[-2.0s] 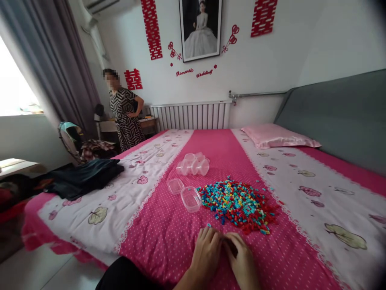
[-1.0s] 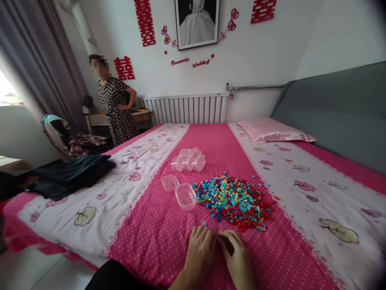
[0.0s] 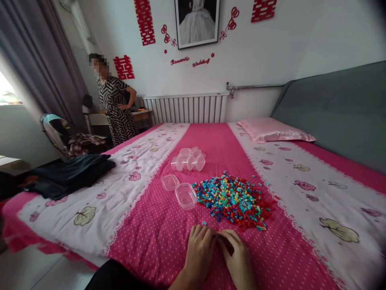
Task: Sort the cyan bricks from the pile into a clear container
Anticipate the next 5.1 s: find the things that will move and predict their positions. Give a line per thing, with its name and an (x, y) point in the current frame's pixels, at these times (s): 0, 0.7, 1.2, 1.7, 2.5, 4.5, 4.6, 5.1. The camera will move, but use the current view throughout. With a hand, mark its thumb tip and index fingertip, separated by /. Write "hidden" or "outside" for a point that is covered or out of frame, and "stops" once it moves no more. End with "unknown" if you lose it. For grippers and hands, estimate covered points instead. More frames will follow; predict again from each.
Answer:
clear plastic container: (186, 196) (186, 196) (181, 210) (182, 212) (187, 217) (189, 233) (191, 234) (192, 226)
small cyan brick: hidden (216, 235) (217, 235) (218, 232) (218, 233) hidden hidden (190, 231)
left hand: (212, 233)/(216, 239) (184, 212)/(190, 201) (191, 221)/(194, 221) (178, 226)/(175, 197) (181, 228)/(179, 198) (197, 251)/(196, 217) (197, 255)/(197, 216) (182, 246)/(188, 207)
right hand: (220, 237)/(216, 234) (220, 236)/(216, 235) (221, 235)/(216, 235) (221, 234)/(217, 232) (222, 234)/(218, 233) (202, 232)/(191, 231) (201, 229)/(192, 230) (228, 230)/(224, 229)

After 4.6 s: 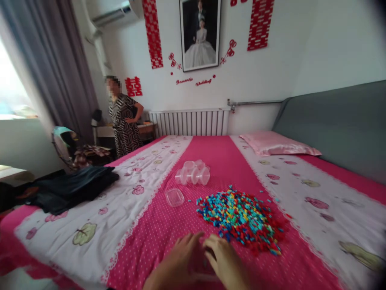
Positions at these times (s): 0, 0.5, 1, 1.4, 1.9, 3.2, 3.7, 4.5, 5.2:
clear plastic container: (200, 258) (200, 247) (203, 250) (203, 250) (193, 236) (191, 231) stops
small cyan brick: hidden hidden (216, 244) (207, 238) (196, 232) stops
small cyan brick: (215, 243) (215, 243) (215, 243) (215, 243) (215, 243) hidden (229, 266) (186, 229) (194, 238)
left hand: (208, 284)/(205, 235) (190, 272)/(195, 225) (199, 265)/(199, 227) (204, 268)/(200, 228) (184, 247)/(189, 217) (189, 244)/(181, 209) (227, 272)/(230, 271) (188, 230)/(191, 229) (220, 275)/(228, 273)
right hand: (211, 251)/(200, 252) (241, 253)/(236, 252) (219, 241)/(216, 242) (208, 247)/(205, 246) (240, 252)/(234, 256) (232, 248)/(225, 252) (231, 262)/(234, 270) (230, 260)/(222, 266) (230, 254)/(224, 250)

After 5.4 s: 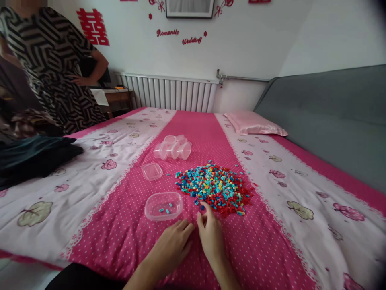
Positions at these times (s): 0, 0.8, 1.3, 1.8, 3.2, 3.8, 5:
small cyan brick: hidden (197, 216) hidden hidden (161, 212) stops
left hand: (188, 240)/(196, 235) (189, 232)/(194, 224) (192, 228)/(198, 227) (168, 206)/(171, 204) (193, 233)/(198, 231) (192, 231)/(197, 231) (193, 230)/(196, 229)
right hand: (200, 213)/(199, 204) (195, 217)/(192, 220) (195, 227)/(191, 230) (217, 211)/(215, 207) (203, 226)/(202, 226) (200, 230)/(197, 229) (200, 228)/(199, 229)

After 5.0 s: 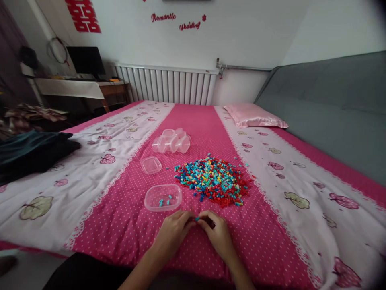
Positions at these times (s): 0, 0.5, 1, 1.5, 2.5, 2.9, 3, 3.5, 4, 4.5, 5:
small cyan brick: (197, 218) (207, 211) (193, 214) hidden hidden hidden hidden hidden hidden hidden hidden
left hand: (192, 220)/(195, 219) (189, 217)/(193, 216) (188, 215)/(192, 214) (161, 196)/(162, 197) (183, 210)/(186, 211) (184, 214)/(191, 207) (185, 215)/(192, 209) (198, 238)/(204, 234) (210, 245)/(206, 249) (209, 243)/(205, 246) (187, 220)/(193, 222)
right hand: (198, 218)/(197, 219) (207, 213)/(206, 212) (198, 218)/(195, 218) (198, 217)/(195, 219) (201, 213)/(197, 214) (246, 196)/(244, 195) (243, 199)/(242, 197) (238, 200)/(235, 200) (234, 201)/(232, 203) (224, 204)/(221, 203) (224, 203)/(219, 203)

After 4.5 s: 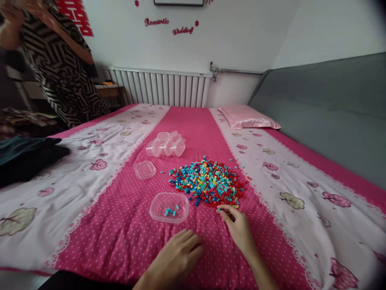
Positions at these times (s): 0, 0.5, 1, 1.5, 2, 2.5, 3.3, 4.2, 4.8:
small cyan brick: (218, 210) (219, 210) (225, 205) (229, 203) (234, 201) (197, 230) (175, 214) hidden hidden
left hand: (205, 252)/(201, 256) (182, 229)/(189, 231) (198, 244)/(198, 253) (197, 244)/(199, 253) (196, 245)/(199, 252) (191, 231)/(196, 229) (172, 219)/(176, 220) (200, 253)/(201, 260) (198, 249)/(201, 257)
right hand: (221, 209)/(218, 208) (221, 208)/(215, 208) (227, 204)/(225, 203) (238, 203)/(234, 197) (234, 204)/(236, 194) (200, 230)/(200, 214) (196, 232)/(196, 224) (238, 202)/(234, 196) (233, 200)/(229, 198)

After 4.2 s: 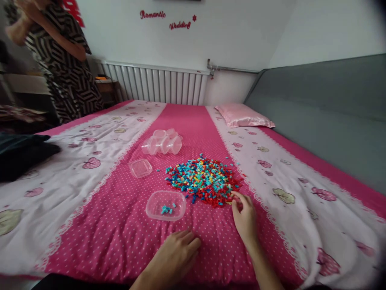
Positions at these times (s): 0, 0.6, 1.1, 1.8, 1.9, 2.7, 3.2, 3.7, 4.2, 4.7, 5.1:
small cyan brick: hidden hidden hidden (238, 197) (237, 197) (194, 200) (162, 203) hidden hidden hidden hidden
small cyan brick: hidden hidden hidden hidden hidden hidden hidden hidden hidden (218, 204) (197, 225)
left hand: (196, 250)/(198, 256) (194, 246)/(197, 253) (195, 245)/(197, 254) (194, 246)/(196, 254) (194, 246)/(196, 254) (196, 238)/(200, 238) (161, 205)/(161, 204) (166, 210)/(169, 211) (204, 253)/(199, 263) (193, 237)/(198, 240) (190, 230)/(194, 223)
right hand: (233, 199)/(230, 193) (229, 198)/(225, 195) (230, 197)/(227, 197) (235, 197)/(237, 193) (234, 197)/(237, 193) (189, 245)/(201, 238) (238, 197)/(234, 196) (233, 200)/(231, 199) (235, 201)/(231, 197) (220, 204)/(219, 203) (198, 222)/(199, 230)

